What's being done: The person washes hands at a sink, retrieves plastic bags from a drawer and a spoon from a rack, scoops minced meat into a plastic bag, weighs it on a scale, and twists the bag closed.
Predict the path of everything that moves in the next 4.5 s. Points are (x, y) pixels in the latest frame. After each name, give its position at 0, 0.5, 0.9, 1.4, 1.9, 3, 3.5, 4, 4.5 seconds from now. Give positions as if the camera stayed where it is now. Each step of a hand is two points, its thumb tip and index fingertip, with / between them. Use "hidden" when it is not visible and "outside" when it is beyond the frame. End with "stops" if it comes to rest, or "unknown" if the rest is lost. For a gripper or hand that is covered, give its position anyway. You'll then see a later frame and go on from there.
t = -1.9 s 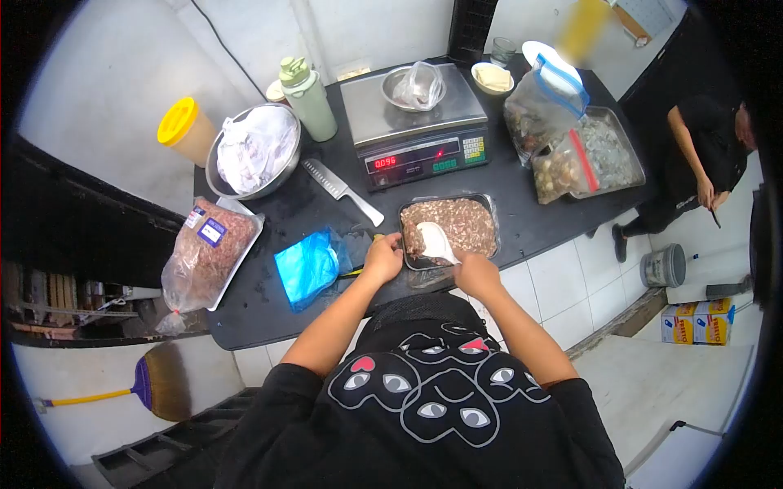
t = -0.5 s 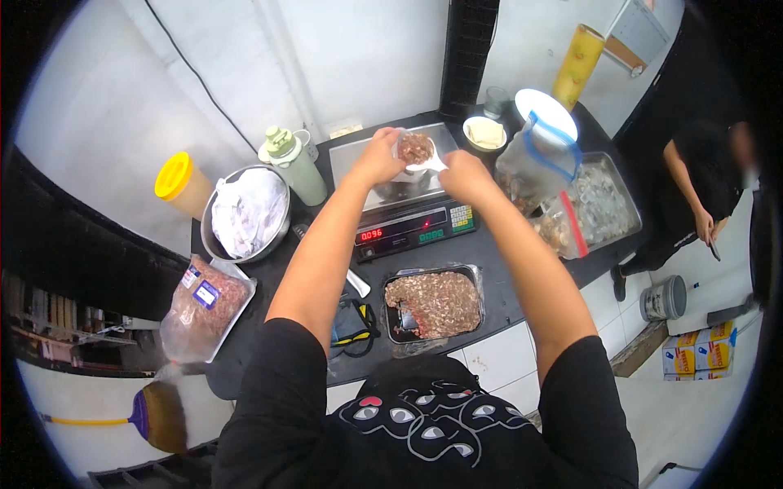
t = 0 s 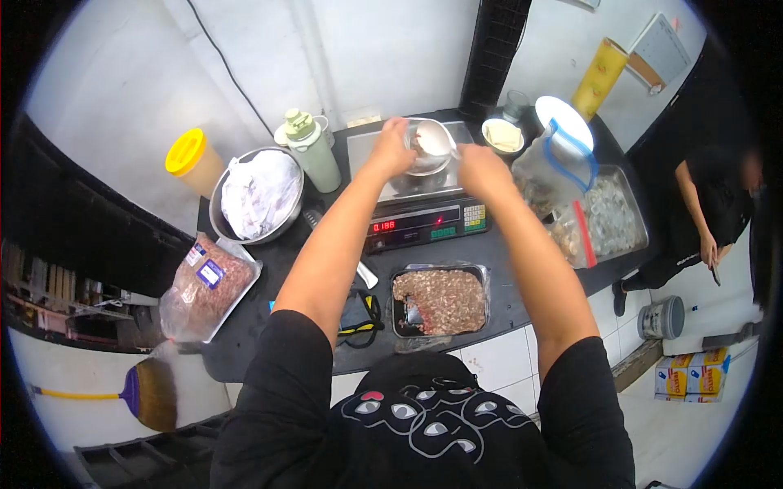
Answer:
white plastic spoon: (440, 143) (481, 180) (468, 264) (435, 293) (423, 290) (419, 289) (429, 298) (422, 305) (431, 316)
left hand: (410, 152)/(406, 120) (395, 160)/(401, 134) (362, 231)/(364, 225) (389, 298)/(389, 279) (393, 297)/(393, 278) (397, 314)/(388, 285) (402, 319)/(388, 290) (401, 320)/(388, 289) (395, 307)/(410, 291)
right hand: (463, 167)/(463, 155) (510, 221)/(498, 202) (489, 300)/(484, 282) (447, 325)/(452, 312) (421, 324)/(430, 313) (427, 314)/(436, 288) (430, 333)/(444, 307) (425, 335)/(439, 311) (442, 328)/(438, 313)

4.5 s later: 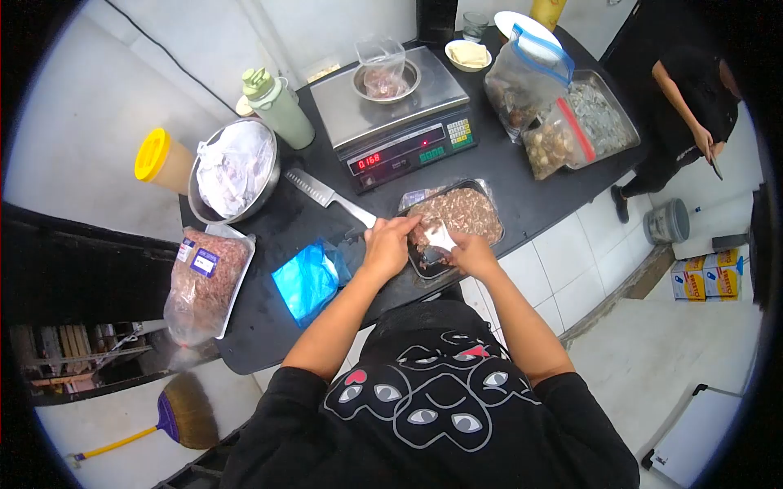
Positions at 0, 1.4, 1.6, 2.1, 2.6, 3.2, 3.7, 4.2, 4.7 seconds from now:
white plastic spoon: (440, 240) (389, 38) (386, 39) (447, 58) (515, 180) (470, 247) (460, 251) (432, 251) (448, 246)
left hand: (401, 237)/(412, 215) (378, 61)/(355, 37) (375, 65)/(354, 40) (351, 72)/(351, 58) (342, 206)/(343, 197) (416, 263)/(413, 266) (414, 259)/(411, 261) (416, 262)/(414, 265) (405, 268)/(407, 268)
right hand: (455, 250)/(447, 236) (410, 62)/(407, 49) (413, 59)/(410, 47) (476, 88)/(465, 73) (531, 216)/(525, 195) (497, 277)/(489, 248) (482, 279)/(474, 253) (458, 269)/(456, 254) (474, 255)/(457, 249)

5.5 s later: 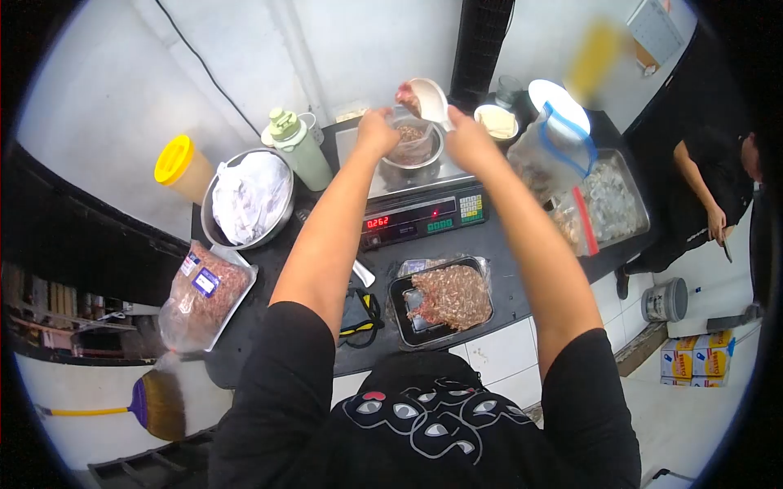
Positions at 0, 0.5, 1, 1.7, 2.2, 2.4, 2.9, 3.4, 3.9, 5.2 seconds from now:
white plastic spoon: (434, 106) (436, 114) (480, 179) (448, 311) (442, 323) (433, 327) (439, 316) (453, 157) (423, 132) (444, 297)
left hand: (395, 133)/(390, 113) (391, 133)/(389, 111) (363, 135)/(359, 117) (395, 325)/(391, 324) (403, 329)/(397, 326) (404, 329)/(398, 325) (389, 327)/(394, 326) (404, 172)/(407, 162) (398, 149)/(400, 146) (374, 309)/(372, 308)
right hand: (455, 135)/(449, 111) (453, 147)/(451, 118) (496, 219)/(488, 189) (468, 347)/(467, 316) (460, 362)/(460, 329) (455, 363)/(450, 331) (459, 336)/(443, 322) (470, 188)/(461, 163) (450, 172)/(440, 139) (469, 326)/(463, 297)

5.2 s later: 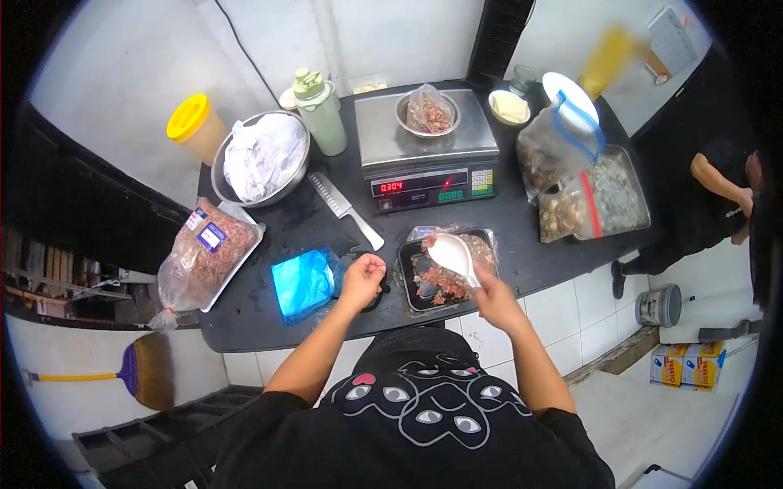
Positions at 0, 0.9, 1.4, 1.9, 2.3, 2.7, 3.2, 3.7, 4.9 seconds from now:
white plastic spoon: (456, 258) (459, 109) (448, 108) (458, 116) (479, 199) (447, 251) (453, 256) (432, 266) (438, 293)
left hand: (384, 268)/(383, 267) (418, 120)/(405, 103) (428, 110)/(401, 99) (408, 121)/(393, 100) (369, 135)/(363, 120) (353, 157)/(357, 147) (375, 185)/(381, 176) (394, 290)/(396, 275) (416, 305)/(407, 292)
right hand: (480, 288)/(475, 259) (477, 119)/(476, 118) (469, 115)/(468, 113) (479, 128)/(477, 127) (505, 223)/(500, 203) (478, 278)/(468, 260) (478, 277)/(478, 266) (454, 286)/(454, 277) (461, 299)/(460, 298)

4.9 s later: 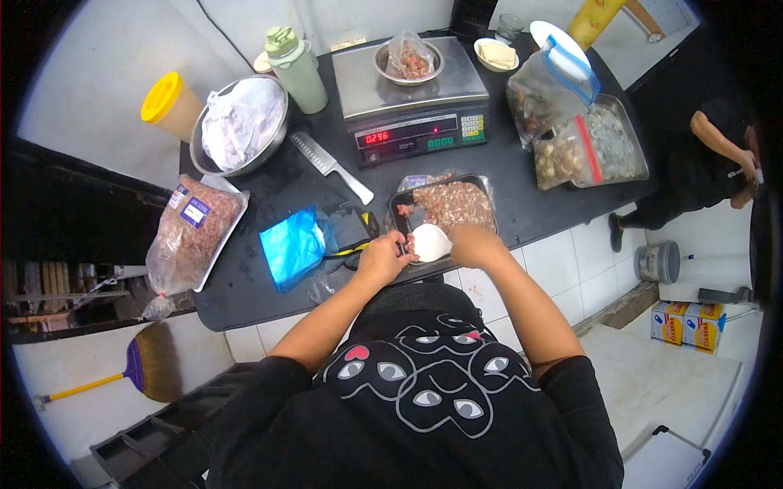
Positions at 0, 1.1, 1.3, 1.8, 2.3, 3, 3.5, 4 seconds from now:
white plastic spoon: (434, 243) (434, 49) (433, 46) (461, 63) (448, 190) (434, 232) stops
left hand: (412, 258)/(402, 245) (359, 197)/(362, 199) (349, 205)/(353, 207) (363, 203)/(368, 206) (349, 164)/(349, 160) (405, 60)/(415, 64) (406, 61)/(410, 63) (389, 18)/(389, 15)
right hand: (459, 249)/(458, 248) (459, 77)/(454, 55) (454, 73)/(452, 49) (476, 87)/(468, 69) (490, 203)/(476, 185) (472, 224)/(472, 215) (433, 59)/(438, 57) (442, 6)/(444, 7)

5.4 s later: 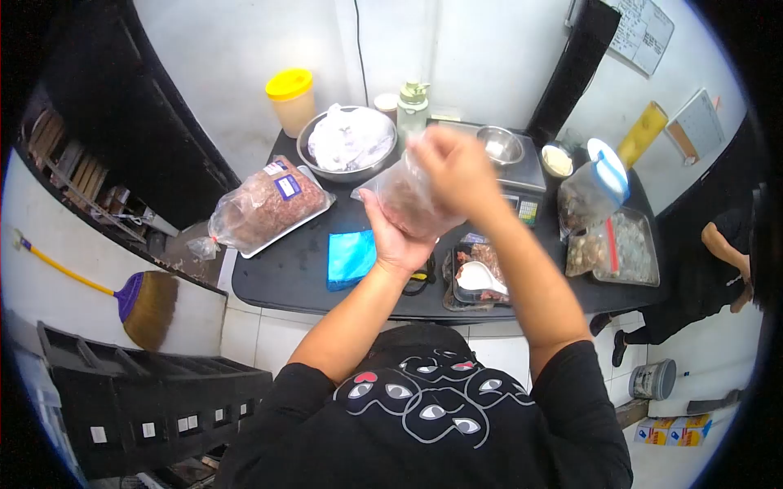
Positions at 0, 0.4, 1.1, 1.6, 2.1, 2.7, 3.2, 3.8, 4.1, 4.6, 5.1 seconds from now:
small clear plastic bag: (411, 199) (411, 216) (440, 198) (457, 218) (457, 226) (453, 201) (467, 202) (467, 246) (467, 203) (451, 213) (455, 217)
left hand: (357, 195)/(414, 170) (382, 201)/(438, 185) (461, 223)/(434, 185) (465, 235)/(466, 201) (468, 229)/(474, 205) (429, 157)/(441, 175) (448, 149)/(452, 171) (489, 197)/(494, 186) (398, 200)/(423, 163) (465, 226)/(443, 191) (457, 209)/(443, 188)
right hand: (416, 140)/(428, 152) (401, 172)/(420, 185) (398, 155)/(415, 153) (411, 160)/(421, 150) (407, 170)/(414, 156) (474, 226)/(439, 187) (502, 227)/(462, 189) (470, 246)/(450, 208) (470, 203)/(467, 190) (455, 215)/(453, 200) (466, 216)/(466, 188)

